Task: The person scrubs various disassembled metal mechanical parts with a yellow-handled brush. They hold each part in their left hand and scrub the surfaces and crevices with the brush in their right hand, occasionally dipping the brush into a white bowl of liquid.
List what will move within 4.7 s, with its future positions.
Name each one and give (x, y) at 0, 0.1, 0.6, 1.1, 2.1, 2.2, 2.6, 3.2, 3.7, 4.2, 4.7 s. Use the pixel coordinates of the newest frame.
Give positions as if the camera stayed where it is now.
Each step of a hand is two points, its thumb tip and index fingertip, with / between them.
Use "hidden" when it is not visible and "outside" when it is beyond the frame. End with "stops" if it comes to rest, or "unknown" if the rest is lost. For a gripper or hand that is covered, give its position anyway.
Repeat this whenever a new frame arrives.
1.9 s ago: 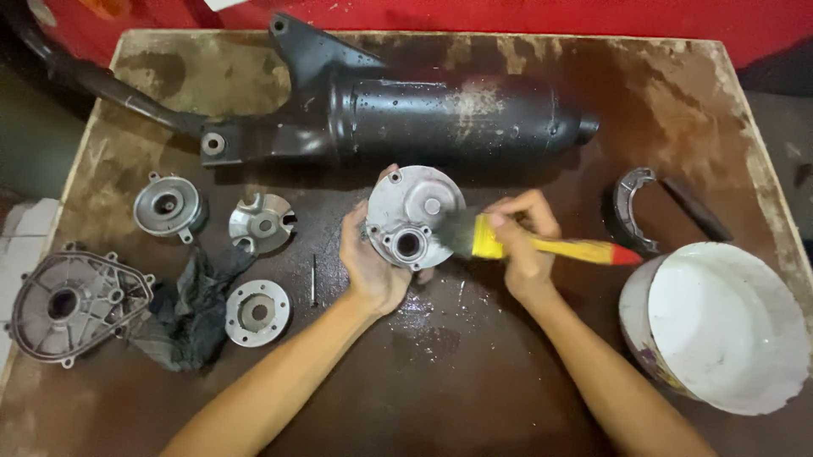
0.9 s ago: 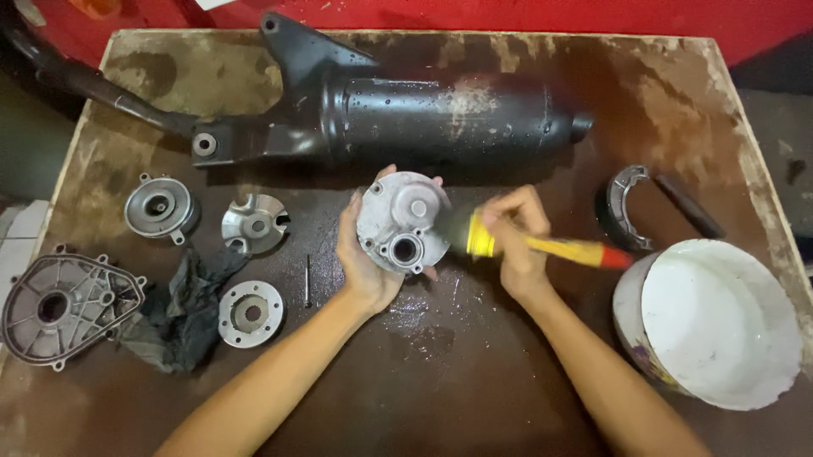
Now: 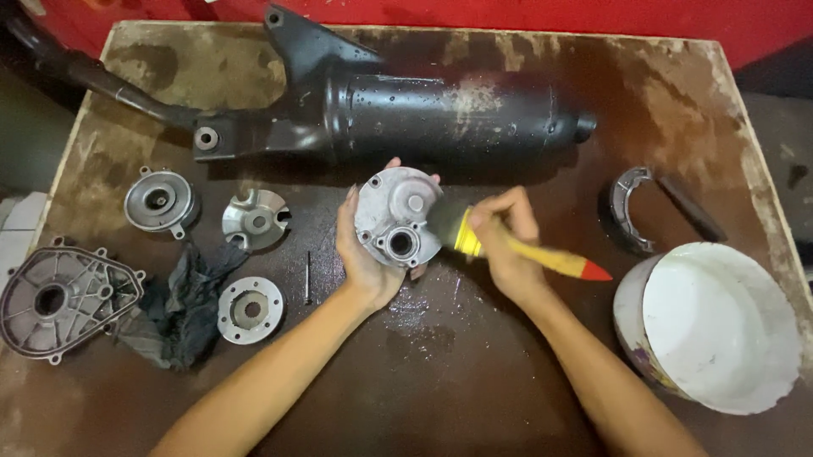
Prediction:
silver domed gear cover: (400, 217) (404, 220) (401, 219) (407, 219) (418, 228) (416, 228) (410, 218) (408, 219) (411, 220) stops
left hand: (347, 187)/(402, 160) (352, 190)/(405, 164) (353, 192)/(406, 164) (358, 187)/(411, 163) (382, 193)/(430, 175) (381, 193)/(431, 177) (365, 192)/(416, 175) (362, 190)/(412, 166) (365, 190)/(417, 167) (365, 191)/(424, 167) (374, 195)/(423, 172)

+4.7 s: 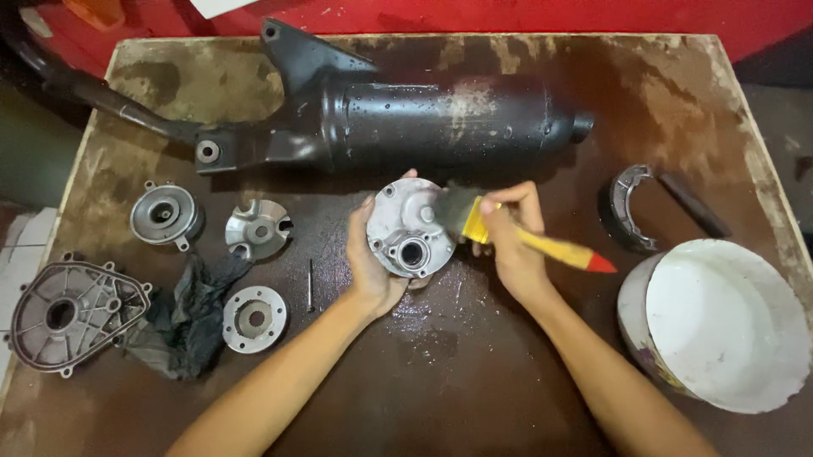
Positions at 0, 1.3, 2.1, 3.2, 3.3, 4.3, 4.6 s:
yellow-handled brush with red tip: (514, 236) (511, 235) (512, 232) (515, 233) (503, 252) stops
right hand: (476, 217)/(483, 213) (467, 220)/(476, 220) (471, 217)/(476, 217) (473, 222)/(480, 222) (472, 225)/(480, 226) (470, 229)/(479, 227) (469, 230)/(476, 234)

